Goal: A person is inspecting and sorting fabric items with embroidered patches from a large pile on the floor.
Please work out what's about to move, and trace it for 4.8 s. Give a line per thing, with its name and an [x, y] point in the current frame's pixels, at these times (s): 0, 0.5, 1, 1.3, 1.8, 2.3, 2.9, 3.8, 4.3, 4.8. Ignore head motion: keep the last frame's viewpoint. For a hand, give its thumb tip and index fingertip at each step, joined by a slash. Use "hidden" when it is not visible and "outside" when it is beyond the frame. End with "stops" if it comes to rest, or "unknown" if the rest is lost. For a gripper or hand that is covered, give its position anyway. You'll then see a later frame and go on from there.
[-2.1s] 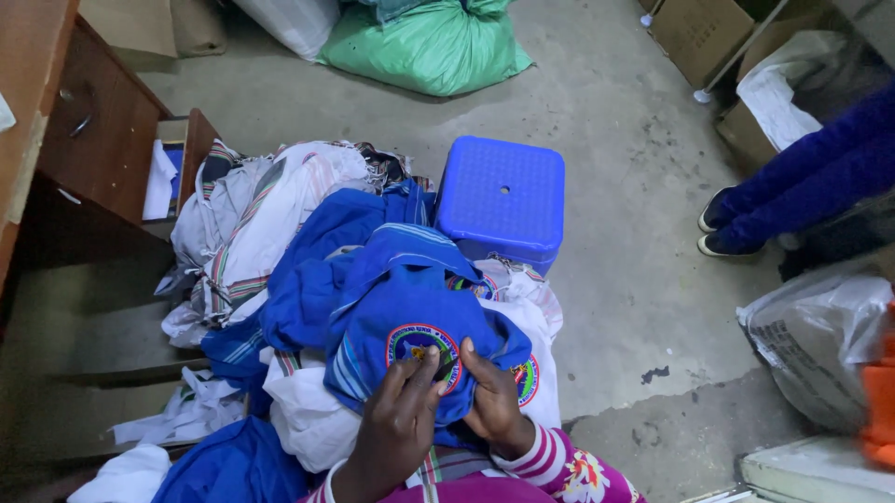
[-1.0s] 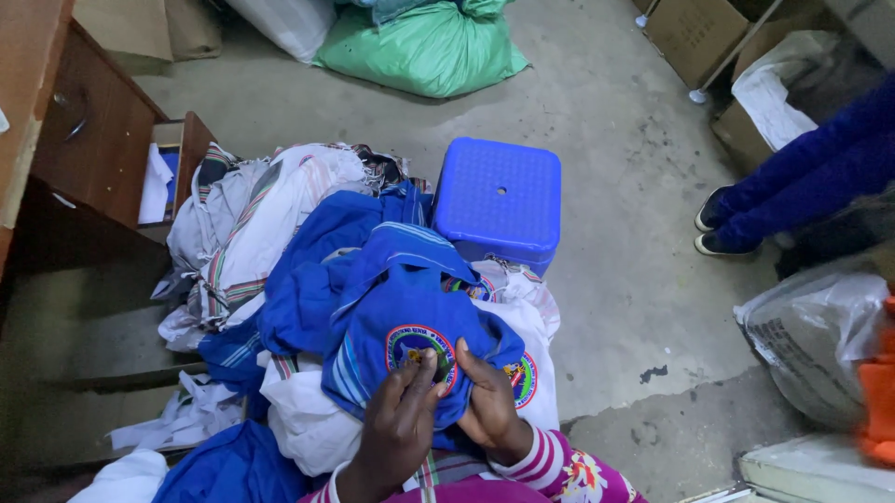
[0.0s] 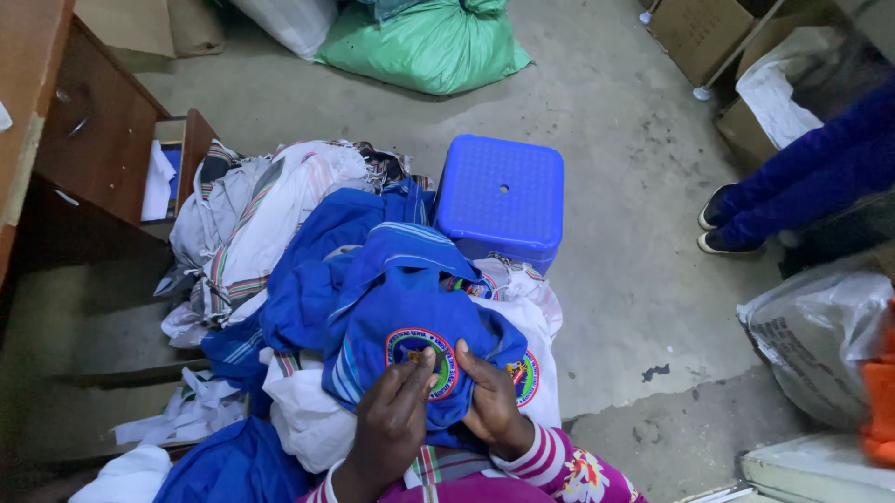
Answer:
right hand: [461, 342]/[430, 335] [463, 337]/[427, 326] [463, 337]/[430, 329] [462, 338]/[432, 332] [463, 341]/[435, 333] [464, 332]/[433, 322] [463, 332]/[442, 309] [465, 330]/[438, 314] stops

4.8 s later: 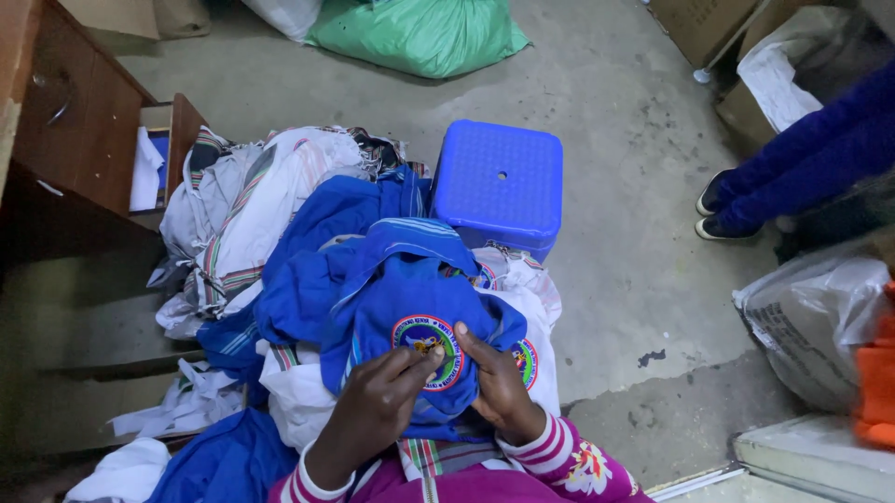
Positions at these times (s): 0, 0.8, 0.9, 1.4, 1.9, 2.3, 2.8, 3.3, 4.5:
left hand: [417, 374]/[442, 349] [424, 393]/[434, 360] [424, 393]/[435, 362] [424, 396]/[437, 364] [425, 393]/[438, 361] [419, 393]/[441, 368] [429, 389]/[437, 363] [430, 392]/[437, 362] [438, 392]/[440, 352]
right hand: [461, 321]/[433, 305] [458, 327]/[438, 296] [452, 325]/[438, 292] [452, 327]/[444, 291] [452, 324]/[443, 294] [452, 323]/[444, 294] [453, 323]/[432, 308] [455, 327]/[435, 303] [481, 328]/[479, 297]

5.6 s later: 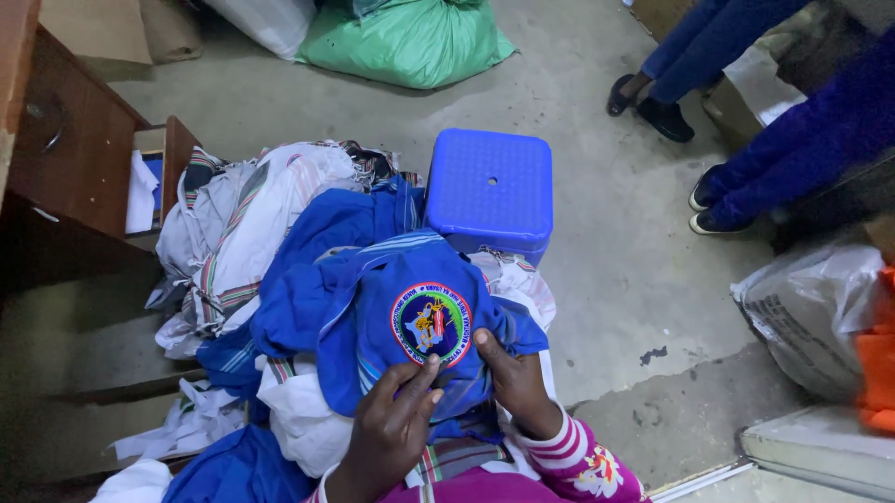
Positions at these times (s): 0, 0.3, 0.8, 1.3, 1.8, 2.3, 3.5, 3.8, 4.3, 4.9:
left hand: [434, 394]/[433, 358] [435, 392]/[434, 356] [431, 388]/[435, 359] [427, 391]/[423, 358] [426, 391]/[430, 362] [426, 389]/[419, 355] [411, 388]/[408, 353] [412, 384]/[410, 356] [418, 379]/[418, 352] [407, 384]/[435, 363]
right hand: [479, 331]/[470, 298] [478, 331]/[471, 298] [476, 330]/[469, 298] [476, 335]/[469, 301] [473, 340]/[469, 303] [469, 347]/[467, 306] stops

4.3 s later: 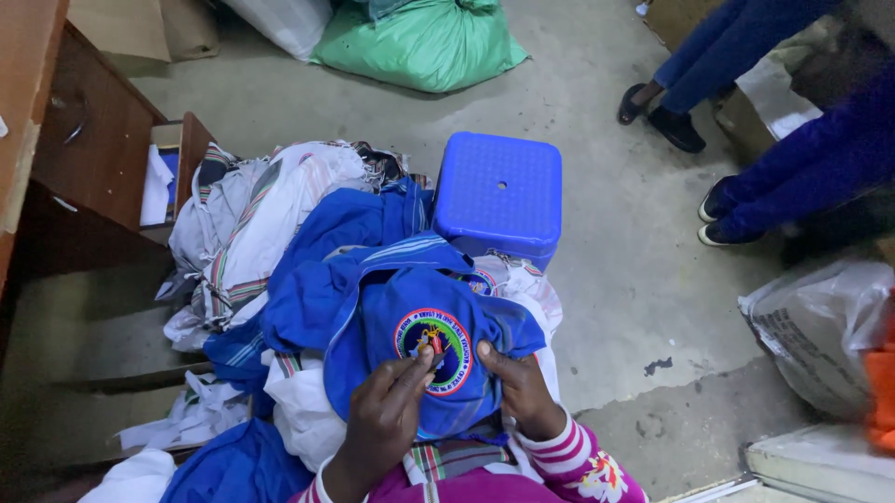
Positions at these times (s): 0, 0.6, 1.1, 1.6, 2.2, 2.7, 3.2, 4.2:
left hand: [426, 376]/[428, 349] [415, 380]/[444, 360] [436, 385]/[454, 366] [422, 374]/[438, 359] [426, 375]/[433, 352] [424, 382]/[434, 359] stops
right hand: [480, 343]/[467, 307] [476, 344]/[472, 302] [470, 344]/[471, 302] [466, 345]/[466, 305] [472, 334]/[460, 307] [477, 321]/[460, 295] stops

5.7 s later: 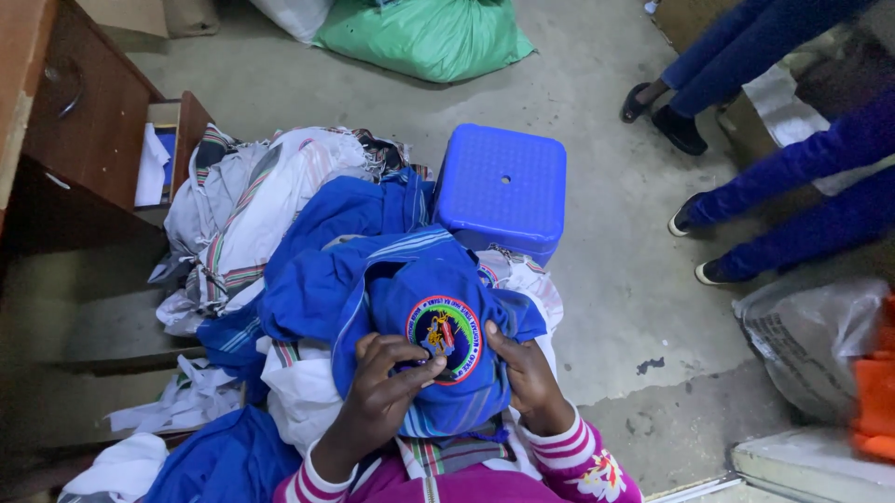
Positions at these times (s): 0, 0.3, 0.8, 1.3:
right hand: [487, 322]/[466, 299] [483, 360]/[480, 322] [484, 322]/[459, 301] [490, 318]/[461, 302]

